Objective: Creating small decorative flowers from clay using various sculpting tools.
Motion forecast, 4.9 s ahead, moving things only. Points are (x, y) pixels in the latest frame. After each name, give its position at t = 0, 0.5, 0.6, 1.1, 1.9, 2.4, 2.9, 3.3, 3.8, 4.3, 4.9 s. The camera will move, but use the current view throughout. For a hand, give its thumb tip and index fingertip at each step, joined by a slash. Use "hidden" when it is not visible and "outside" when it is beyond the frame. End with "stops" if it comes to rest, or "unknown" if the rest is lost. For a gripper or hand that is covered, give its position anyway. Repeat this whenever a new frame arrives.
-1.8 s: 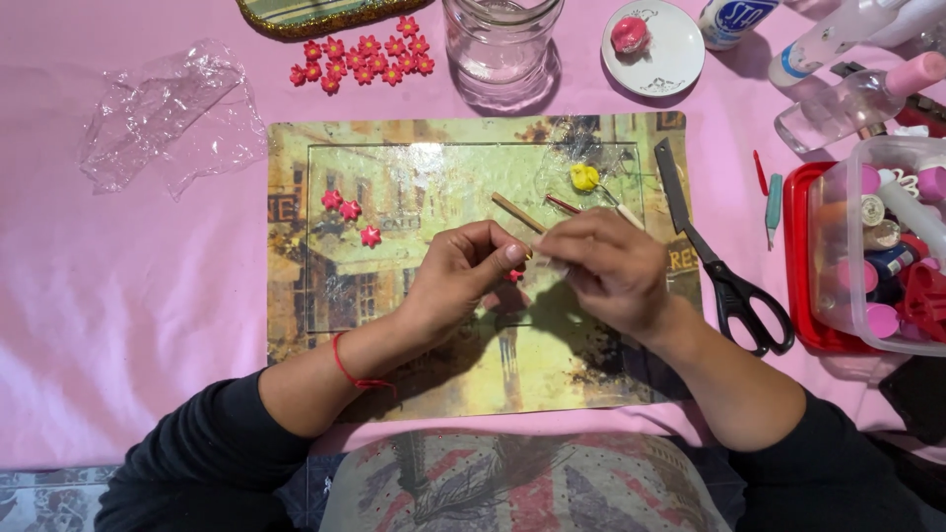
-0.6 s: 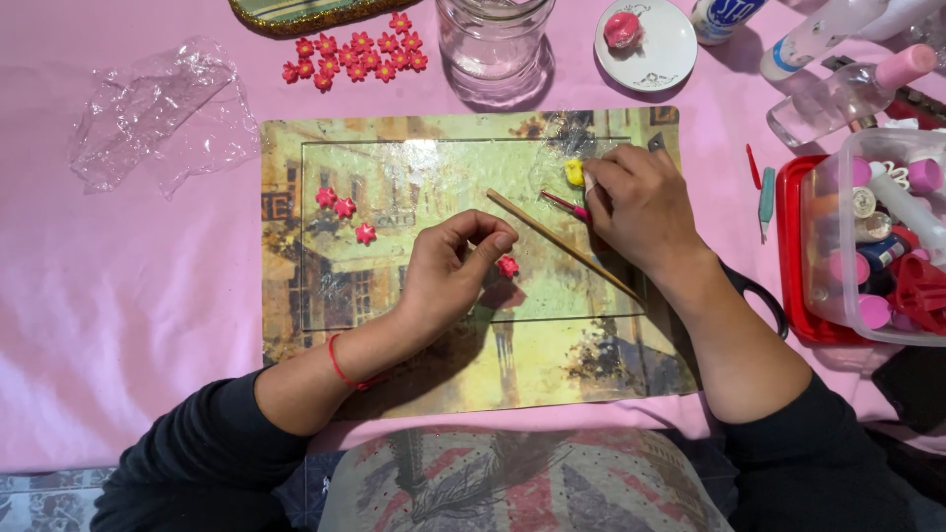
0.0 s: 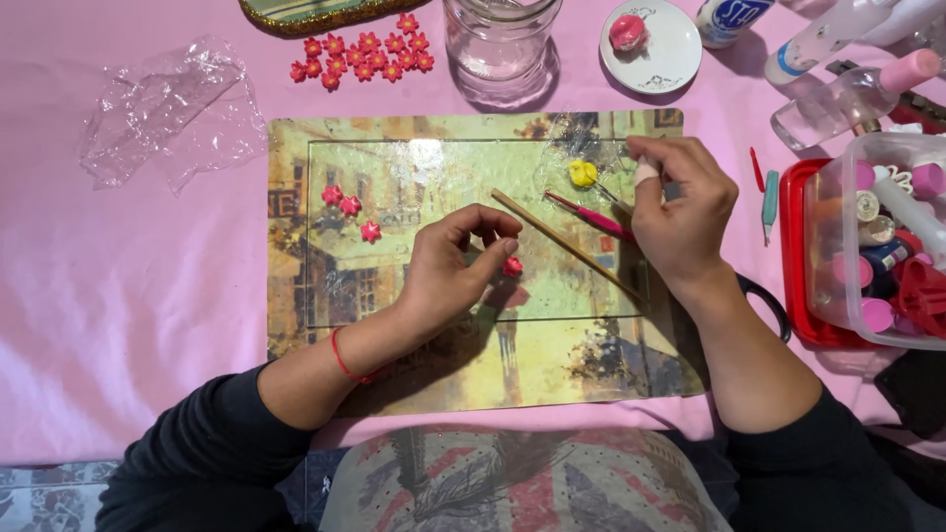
left hand: (520, 243)/(522, 230) (527, 247)/(523, 246) (522, 251)/(506, 245) (518, 238)/(520, 253) (522, 254)/(513, 232) (520, 253)/(518, 239) (524, 273)/(516, 256) (519, 271)/(528, 249) (522, 268)/(527, 248) (515, 287)/(505, 286) (506, 286)/(514, 268)
right hand: (654, 171)/(624, 140) (603, 198)/(578, 189) stops

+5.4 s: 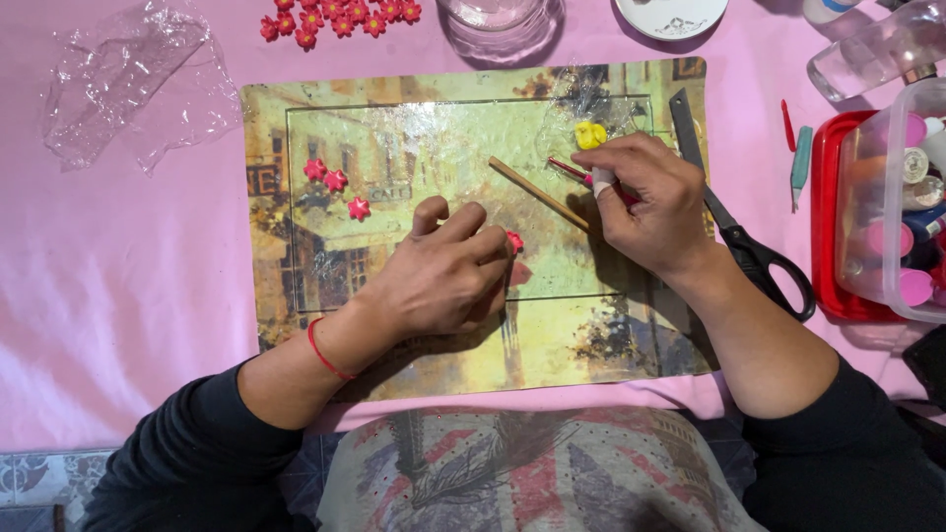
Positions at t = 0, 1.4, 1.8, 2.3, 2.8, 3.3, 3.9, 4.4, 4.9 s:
wooden stick: (569, 214) (531, 214) (595, 219) (656, 229) (664, 285) (661, 292) (658, 300) (636, 309) (616, 310)
left hand: (505, 273)/(503, 264) (508, 235)/(510, 223) (501, 228)/(512, 222) (500, 231)/(511, 224) stops
right hand: (606, 165)/(576, 157) (555, 229)/(553, 219) (591, 212)/(570, 212) (636, 180)/(655, 176) (580, 281)/(558, 251) (619, 230)/(608, 215) (615, 288)/(570, 248) (588, 294)/(550, 267) (551, 290)/(532, 260)

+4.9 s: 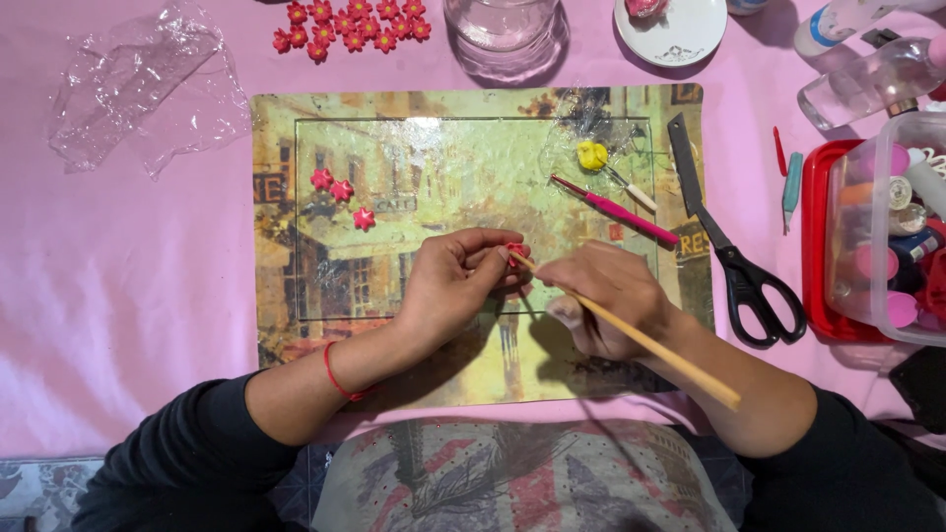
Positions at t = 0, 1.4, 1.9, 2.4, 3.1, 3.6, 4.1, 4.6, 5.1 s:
wooden stick: (624, 327) (650, 306) (653, 303) (554, 228) (530, 232) stops
white-handled needle tool: (634, 191) (634, 191) (634, 191) (634, 191) (628, 187) (590, 254) (552, 252) stops
left hand: (505, 251)/(520, 236) (501, 246)/(518, 233) (495, 242)/(517, 234) (516, 249)/(516, 236) (502, 229)/(516, 237) (491, 231)/(516, 235) (496, 238)/(516, 237) stops
right hand: (560, 305)/(540, 275) (562, 278)/(552, 264) (555, 275)/(550, 262) (556, 242)/(585, 251) (635, 193)/(644, 184) (570, 260)/(573, 245) (547, 256)/(533, 246) stops

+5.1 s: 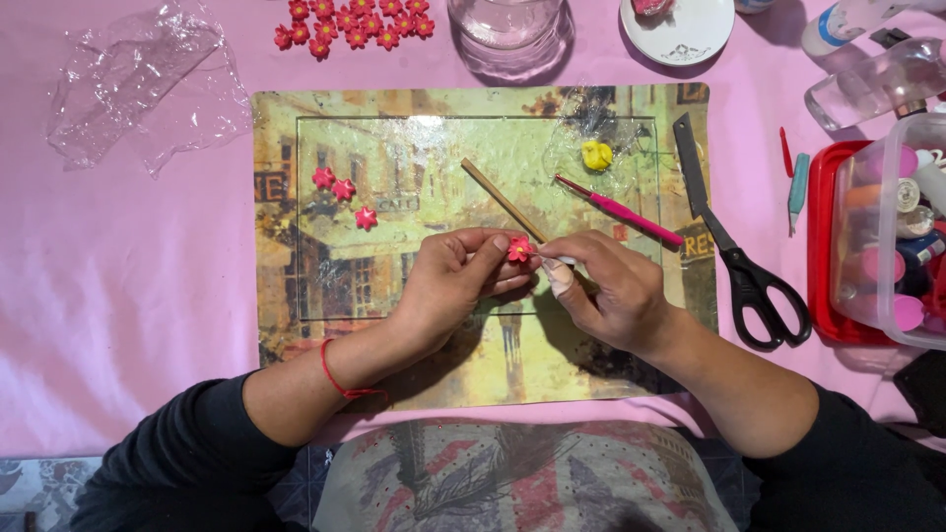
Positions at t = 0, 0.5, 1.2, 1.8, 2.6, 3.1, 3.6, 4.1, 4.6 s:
white-handled needle tool: (562, 260) (562, 261) (556, 263) (555, 262) (556, 262) (573, 214) (546, 217) stops
right hand: (549, 263)/(540, 249) (552, 264)/(539, 251) (548, 270)/(538, 254) (546, 268)/(536, 253) (548, 266)/(539, 253) (580, 219)/(583, 217) (558, 228)/(555, 221) (549, 246)/(539, 235) (547, 244)/(540, 242)

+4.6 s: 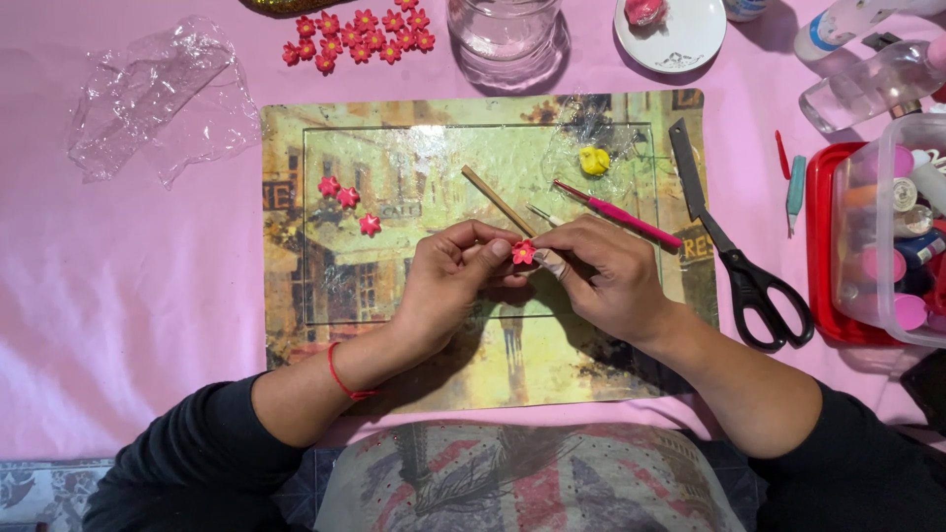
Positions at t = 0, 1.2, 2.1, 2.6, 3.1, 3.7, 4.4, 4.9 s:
red clay flower: (522, 253) hidden hidden hidden hidden (322, 28) stops
red clay flower: (347, 197) (347, 197) (347, 197) (347, 197) (347, 197) (350, 198) (552, 273) (553, 262)
left hand: (503, 241)/(514, 239) outside outside outside/(371, 3) (355, 6)/(354, 15) (353, 214)/(355, 200) (559, 284)/(555, 245) (575, 287)/(544, 237)
right hand: (545, 247)/(537, 245) (568, 265)/(544, 248) (565, 276)/(540, 252) (568, 271)/(549, 250) (573, 269)/(549, 252) (557, 261)/(546, 258) (567, 249)/(554, 250) (568, 246)/(558, 262)

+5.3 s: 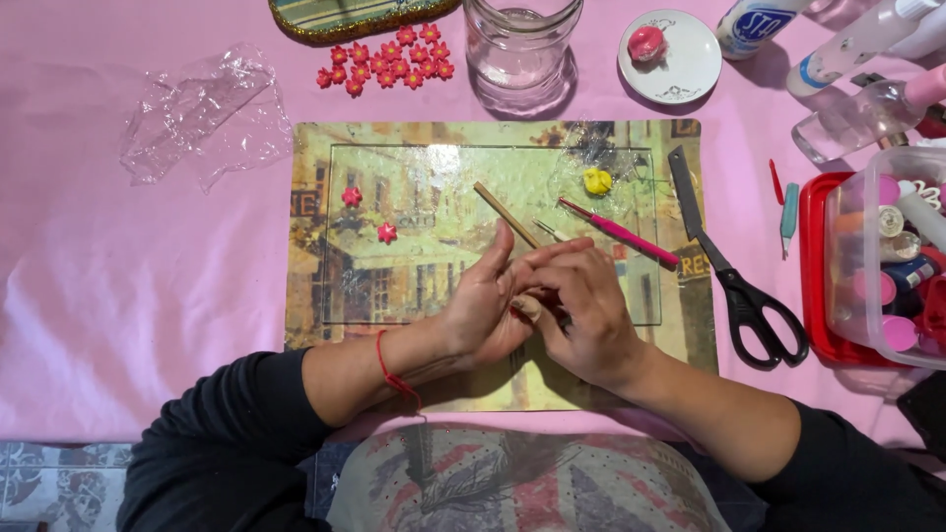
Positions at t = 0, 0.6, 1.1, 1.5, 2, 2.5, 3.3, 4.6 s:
red clay flower: (528, 264) (484, 256) (494, 270) (496, 280) (493, 282) (519, 277) (514, 273) (517, 269)
pink crochet hook: (621, 232) (621, 232) (606, 222) (598, 244) (596, 233) (677, 255) (596, 313) (600, 295)
left hand: (492, 207)/(592, 233) (403, 175)/(530, 163) (408, 179)/(559, 183) (442, 198)/(556, 211) (449, 198)/(557, 225) (459, 179)/(592, 203) (468, 190)/(598, 208) (460, 184)/(587, 202)
right hand: (516, 293)/(525, 278) (632, 219)/(635, 204) (619, 235)/(625, 222) (629, 213)/(617, 199) (616, 266)/(619, 245) (620, 273)/(594, 261) (557, 310)/(562, 291) (555, 287)/(557, 280)

